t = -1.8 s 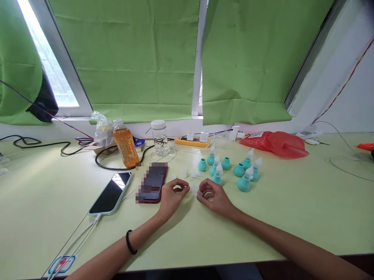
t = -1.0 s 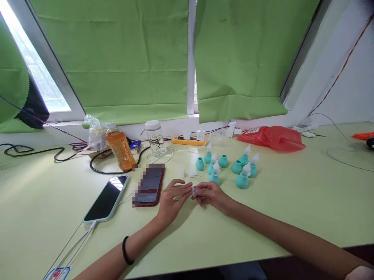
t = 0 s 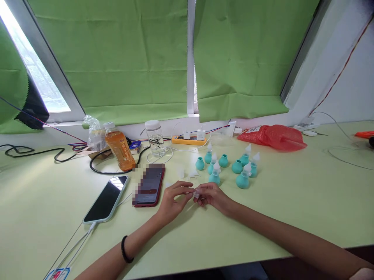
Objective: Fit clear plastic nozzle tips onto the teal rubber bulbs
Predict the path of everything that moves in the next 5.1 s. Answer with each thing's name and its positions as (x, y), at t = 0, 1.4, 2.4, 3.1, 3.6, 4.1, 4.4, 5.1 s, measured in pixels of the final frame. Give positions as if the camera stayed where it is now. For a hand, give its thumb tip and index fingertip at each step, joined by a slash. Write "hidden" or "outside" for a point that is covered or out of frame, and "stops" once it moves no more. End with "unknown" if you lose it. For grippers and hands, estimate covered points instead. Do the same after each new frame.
teal rubber bulb: (223, 162) (223, 162) (222, 161) (196, 205) (199, 196) (203, 195) (202, 196) (203, 198)
clear plastic nozzle base: (196, 194) (194, 195) (185, 192) (181, 182) (182, 185) (189, 190) stops
left hand: (192, 195)/(197, 194) (197, 199)/(197, 193) (192, 193)/(191, 189) (184, 184)/(181, 178) (185, 185)/(185, 182) (187, 187)/(187, 187) (188, 188)/(189, 188) (191, 190)/(192, 188)
right hand: (196, 190)/(195, 197) (195, 191)/(195, 199) (227, 160)/(222, 155) (196, 210)/(193, 202) (192, 199)/(194, 195) (195, 198)/(200, 197) (196, 198)/(200, 194) (196, 189)/(198, 201)

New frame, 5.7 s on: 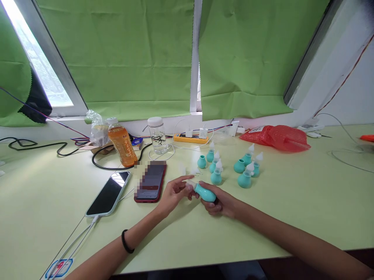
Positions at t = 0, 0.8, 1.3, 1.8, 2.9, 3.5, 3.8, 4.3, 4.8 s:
teal rubber bulb: (206, 194) (212, 186) (210, 193) (208, 193) (207, 194) (209, 201) (209, 202) (189, 176) (175, 158)
clear plastic nozzle base: (192, 185) (205, 172) (199, 181) (195, 186) (194, 187) (194, 190) (194, 190) (179, 164) (176, 151)
translucent pointed nozzle tip: hidden hidden hidden (183, 181) (187, 182) (187, 184) (187, 184) (174, 158) (176, 146)
left hand: (191, 185)/(194, 178) (183, 193)/(186, 179) (173, 189)/(181, 183) (186, 183)/(187, 178) (187, 181)/(191, 183) (189, 183)/(194, 190) (189, 183)/(194, 191) (180, 162)/(180, 157) (179, 151)/(179, 147)
right hand: (200, 181)/(199, 197) (208, 178)/(206, 184) (203, 186)/(207, 193) (199, 191)/(202, 194) (198, 194)/(203, 200) (199, 189)/(198, 201) (199, 188)/(197, 200) (202, 184)/(194, 192) (193, 207)/(194, 210)

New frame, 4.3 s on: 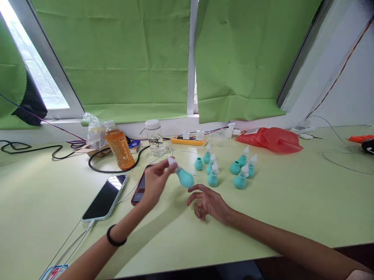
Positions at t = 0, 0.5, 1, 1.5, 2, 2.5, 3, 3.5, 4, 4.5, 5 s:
teal rubber bulb: (186, 179) (173, 160) (178, 163) stops
clear plastic nozzle base: (176, 167) (174, 153) (177, 156) stops
translucent pointed nozzle tip: (171, 161) (174, 148) (177, 152) stops
clear plastic nozzle base: (180, 174) (180, 174) (180, 174) (181, 177) (182, 180) (183, 184) (196, 190) (196, 190) (197, 190) (196, 192) (195, 193)
left hand: (177, 165)/(177, 159) (176, 153)/(177, 149) (179, 155)/(178, 152) (187, 177)/(186, 180) (184, 174)/(184, 176) (188, 182)/(189, 184) (192, 186)/(193, 188) (192, 188)/(194, 185) (192, 193)/(196, 189) (194, 198)/(195, 192) (192, 189)/(195, 190)
right hand: (199, 185)/(191, 193) (191, 208)/(192, 212) (190, 207)/(192, 209) (190, 211)/(191, 212) (189, 211)/(192, 213) (195, 194)/(196, 187) (195, 194)/(193, 189) (195, 197)/(200, 187) (196, 195)/(200, 187) (195, 196)/(198, 189) (195, 197)/(195, 189)

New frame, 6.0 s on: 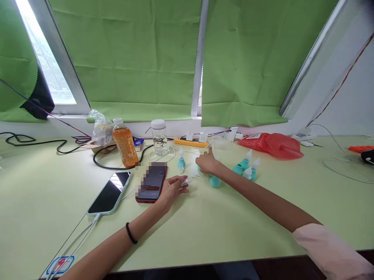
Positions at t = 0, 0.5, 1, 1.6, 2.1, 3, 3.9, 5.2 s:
teal rubber bulb: (199, 166) (195, 171) (194, 196) (205, 192) (205, 193) (205, 196) (213, 203) (212, 199)
clear plastic nozzle base: (186, 182) (181, 177) (185, 181) (193, 185) (194, 188) (195, 192) (202, 193) (201, 192)
translucent pointed nozzle tip: (193, 175) (193, 175) (193, 175) (193, 175) (193, 175) (193, 175) (194, 174) (195, 186)
left hand: (186, 177)/(187, 177) (181, 173)/(183, 174) (188, 182)/(188, 176) (192, 181)/(193, 181) (197, 186)/(195, 186) (200, 193)/(201, 187) (192, 177)/(197, 175) (196, 185)/(198, 186)
right hand: (204, 165)/(201, 165) (192, 173)/(193, 170) (195, 202)/(191, 189) (204, 198)/(199, 191) (204, 193)/(199, 191) (200, 207)/(199, 201) (203, 201)/(201, 204) (202, 200)/(206, 205)

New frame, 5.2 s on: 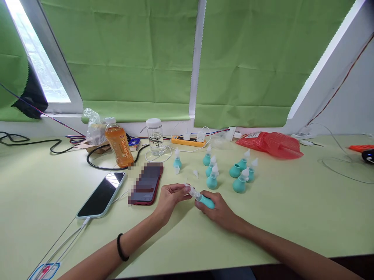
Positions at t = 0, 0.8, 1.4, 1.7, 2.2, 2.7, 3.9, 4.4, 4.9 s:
teal rubber bulb: (207, 202) (209, 210) (211, 212) (211, 212) (206, 203) (207, 210) (168, 164) stops
clear plastic nozzle base: (196, 194) (197, 195) (198, 197) (198, 197) (196, 195) (197, 197) (169, 155) stops
translucent pointed nozzle tip: (189, 188) (191, 189) (192, 191) (192, 191) (189, 189) (189, 190) (169, 150) stops
left hand: (190, 188)/(192, 189) (192, 189)/(194, 188) (192, 192)/(198, 191) (192, 193)/(199, 191) (194, 189)/(198, 191) (195, 192)/(202, 197) (172, 153)/(173, 149) (188, 178)/(192, 178) (181, 176)/(187, 174)
right hand: (196, 203)/(201, 208) (196, 201)/(200, 207) (197, 204)/(202, 209) (198, 201)/(199, 209) (195, 204)/(196, 204) (196, 205)/(198, 209) (195, 208)/(194, 204) (195, 209)/(193, 205) (195, 211)/(194, 206)

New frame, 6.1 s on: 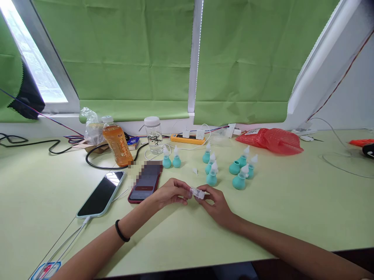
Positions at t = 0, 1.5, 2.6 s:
left hand: (191, 197)/(192, 193) (197, 192)/(199, 193) (198, 197)/(202, 189)

